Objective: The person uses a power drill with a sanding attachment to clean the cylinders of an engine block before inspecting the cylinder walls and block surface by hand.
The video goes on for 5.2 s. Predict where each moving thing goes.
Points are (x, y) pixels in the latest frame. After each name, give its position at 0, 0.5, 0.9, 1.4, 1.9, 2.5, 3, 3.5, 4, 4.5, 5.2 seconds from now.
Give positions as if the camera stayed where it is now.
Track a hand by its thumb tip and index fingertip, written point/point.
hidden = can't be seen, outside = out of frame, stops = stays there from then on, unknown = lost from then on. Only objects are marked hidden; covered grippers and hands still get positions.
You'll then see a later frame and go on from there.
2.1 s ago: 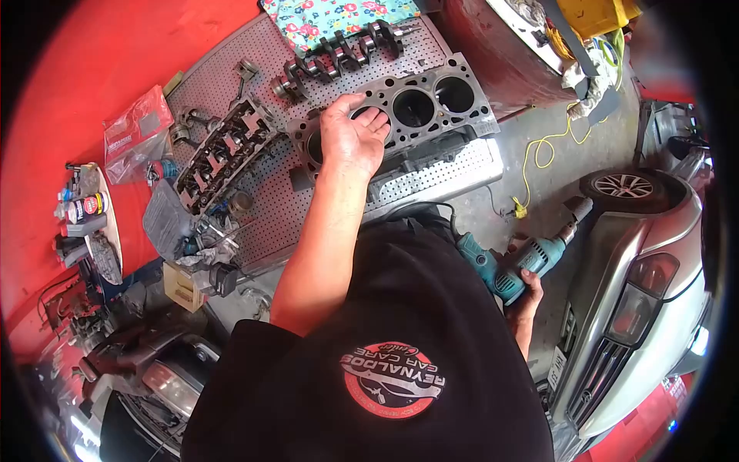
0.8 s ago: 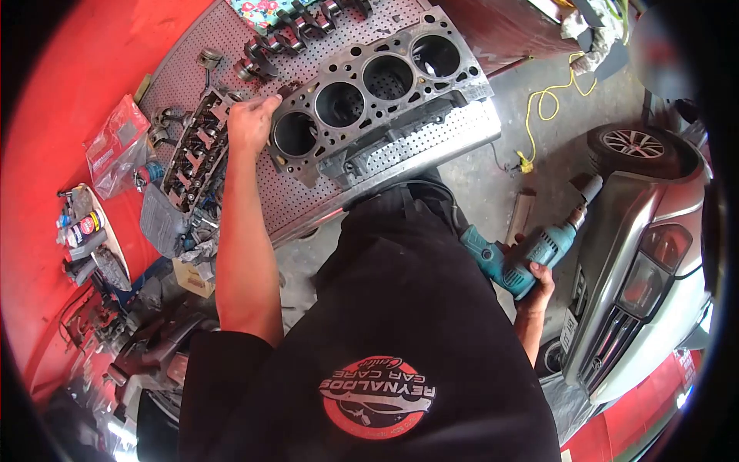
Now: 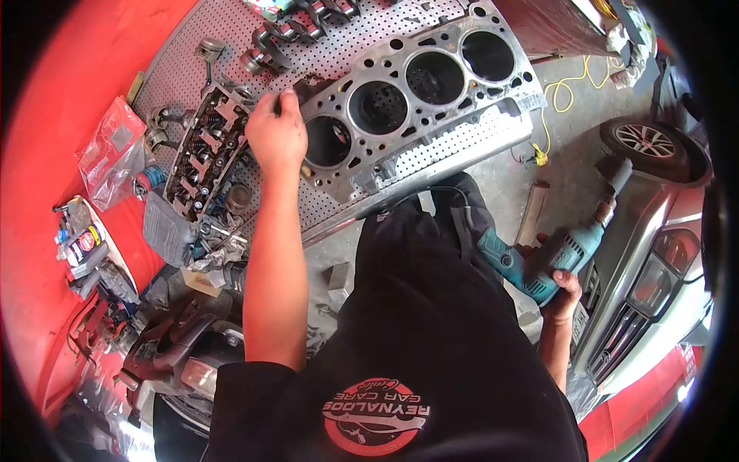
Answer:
teal power drill with sanding attachment: (566, 254) (534, 298) (482, 326) (233, 294) (250, 273) (334, 194) (322, 150) (321, 163) (334, 138) (345, 143) (340, 152)
left hand: (286, 92)/(284, 104) (289, 92)/(286, 99) (288, 98)/(288, 96) (241, 326)/(209, 276) (297, 379)/(249, 348) (369, 353)/(327, 313) (324, 290)/(307, 250) (325, 325)/(294, 265) (327, 284)/(305, 233) (329, 272)/(324, 248) (332, 284)/(324, 258)
right hand: (558, 274)/(546, 233) (518, 326)/(520, 265) (460, 376)/(459, 291) (307, 394)/(279, 282) (338, 348)/(280, 265) (406, 176)/(290, 203) (382, 131)/(293, 161) (385, 157)/(301, 189) (392, 128)/(318, 153) (399, 130)/(339, 154) (396, 141)/(326, 169)

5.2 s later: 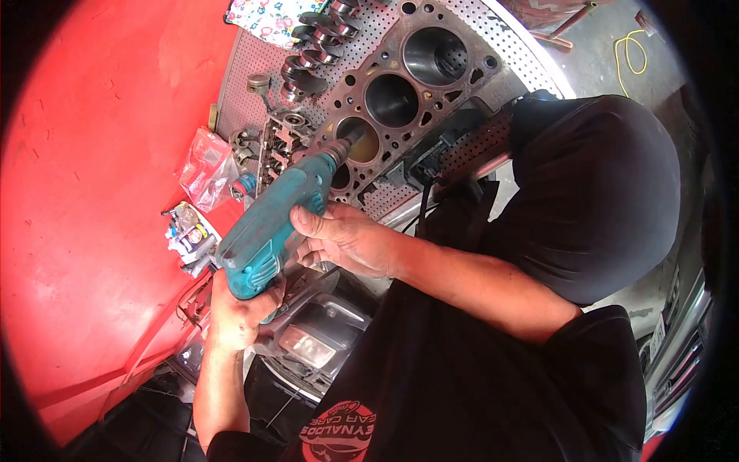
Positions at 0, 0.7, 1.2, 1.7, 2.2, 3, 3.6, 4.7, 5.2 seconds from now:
teal power drill with sanding attachment: (278, 216) (301, 194) (313, 189) (318, 171) (327, 156) (298, 209) (282, 223) (290, 212) (281, 222)
left hand: (279, 289)/(279, 274) (299, 262)/(300, 254) (305, 256)/(309, 242) (308, 236)/(320, 218) (318, 212)/(323, 202) (288, 275)/(292, 270) (277, 291)/(280, 280) (285, 282)/(287, 271) (281, 290)/(283, 279)
right hand: (297, 209)/(276, 225) (318, 195)/(298, 209) (319, 203)/(295, 202) (325, 188)/(306, 185) (337, 168)/(315, 175) (315, 198)/(296, 204) (303, 190)/(277, 218) (312, 181)/(284, 205) (302, 188)/(279, 218)

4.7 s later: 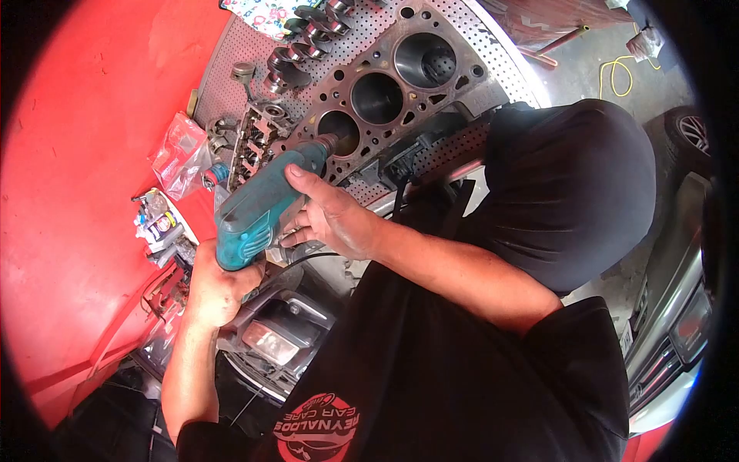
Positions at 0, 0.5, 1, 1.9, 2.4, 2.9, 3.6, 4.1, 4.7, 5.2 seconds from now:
teal power drill with sanding attachment: (269, 198) (260, 207) (259, 202) (261, 200) (255, 204) (252, 209) (278, 185) (298, 158) (311, 145) (304, 154)
left hand: (259, 268)/(261, 258) (255, 276)/(257, 265) (253, 271)/(254, 260) (252, 272)/(256, 261) (250, 273)/(253, 264) (249, 277)/(251, 262) (269, 254)/(270, 248) (287, 219)/(292, 213) (297, 201)/(298, 200) (290, 213)/(293, 208)
right hand: (295, 167)/(263, 191) (286, 172)/(257, 203) (284, 166)/(255, 196) (286, 167)/(257, 195) (282, 173)/(252, 201) (284, 178)/(252, 212) (310, 156)/(269, 187) (309, 155)/(274, 179) (307, 151)/(281, 171) (327, 143)/(299, 157)

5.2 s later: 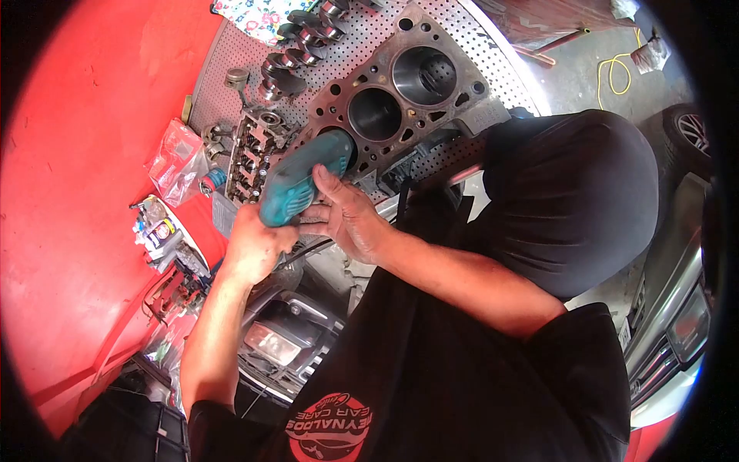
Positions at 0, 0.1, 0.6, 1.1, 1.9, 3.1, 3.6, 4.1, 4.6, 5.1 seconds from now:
teal power drill with sanding attachment: (303, 173) (293, 187) (263, 224) (259, 231) (258, 233) (273, 211) (270, 216) (302, 175) (307, 165) (306, 166)
left hand: (290, 233)/(293, 227) (281, 248)/(284, 241) (256, 291)/(259, 279) (252, 302)/(257, 286) (254, 302)/(258, 285) (265, 282)/(266, 275) (265, 287)/(268, 274) (291, 237)/(300, 223) (299, 219)/(305, 209) (298, 223)/(306, 208)
right hand: (325, 165)/(297, 176) (319, 169)/(294, 180) (285, 212)/(268, 217) (280, 218)/(263, 227) (280, 219)/(265, 227) (298, 192)/(274, 211) (295, 197)/(272, 218) (330, 154)/(291, 186) (336, 150)/(295, 178) (332, 150)/(295, 177)

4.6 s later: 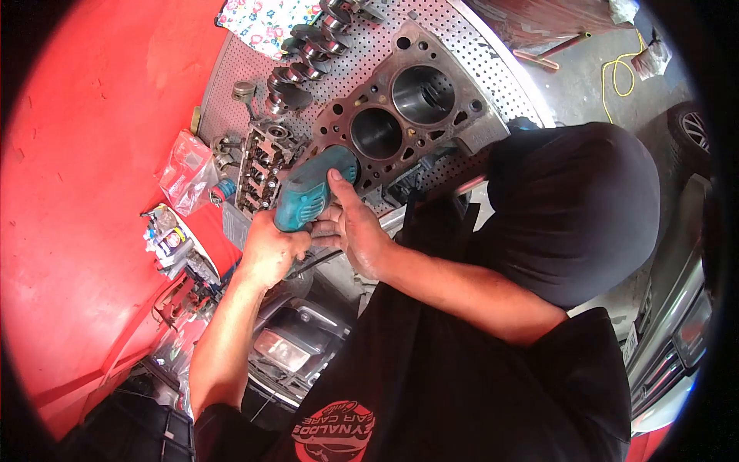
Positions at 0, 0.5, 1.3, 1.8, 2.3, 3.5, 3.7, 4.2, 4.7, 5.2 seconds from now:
teal power drill with sanding attachment: (312, 184) (312, 185) (276, 240) (268, 251) (277, 238) (291, 220) (297, 211) (306, 195) (315, 186) (313, 185)
left hand: (305, 236)/(311, 226) (305, 239)/(312, 225) (274, 303)/(276, 291) (269, 316)/(269, 301) (274, 303)/(276, 293) (286, 283)/(288, 279) (293, 272)/(294, 269) (306, 256)/(311, 240) (306, 241)/(313, 226) (305, 239)/(312, 227)
right hand: (339, 170)/(301, 196) (336, 170)/(301, 195) (288, 241)/(275, 242) (282, 254)/(267, 254) (289, 236)/(274, 239) (306, 212)/(285, 226) (317, 198)/(288, 217) (325, 183)/(291, 203) (329, 177)/(297, 200) (328, 173)/(294, 200)

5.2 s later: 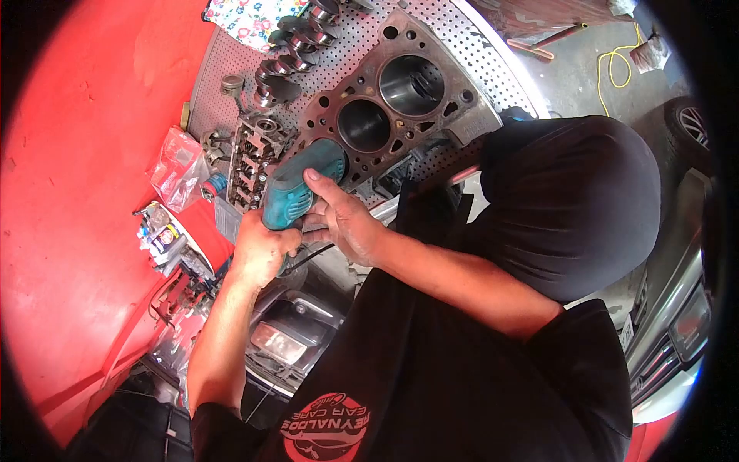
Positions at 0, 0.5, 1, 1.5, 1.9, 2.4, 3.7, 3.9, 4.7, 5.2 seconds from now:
teal power drill with sanding attachment: (300, 180) (301, 180) (300, 181) (286, 205) (266, 230) (261, 240) (248, 256) (253, 252) (257, 242) (238, 269)
left hand: (294, 234)/(301, 222) (293, 237)/(298, 220) (296, 233)/(298, 225) (279, 268)/(282, 259) (265, 294)/(268, 279) (261, 308)/(263, 291) (254, 319)/(254, 307) (258, 316)/(257, 304) (262, 306)/(263, 291) (244, 340)/(230, 300)
right hand: (314, 168)/(282, 196) (318, 175)/(289, 197) (318, 176)/(289, 195) (305, 191)/(285, 198) (294, 201)/(273, 218) (288, 212)/(268, 230) (274, 229)/(260, 236) (279, 226)/(262, 235) (284, 215)/(267, 232) (261, 253)/(252, 257)

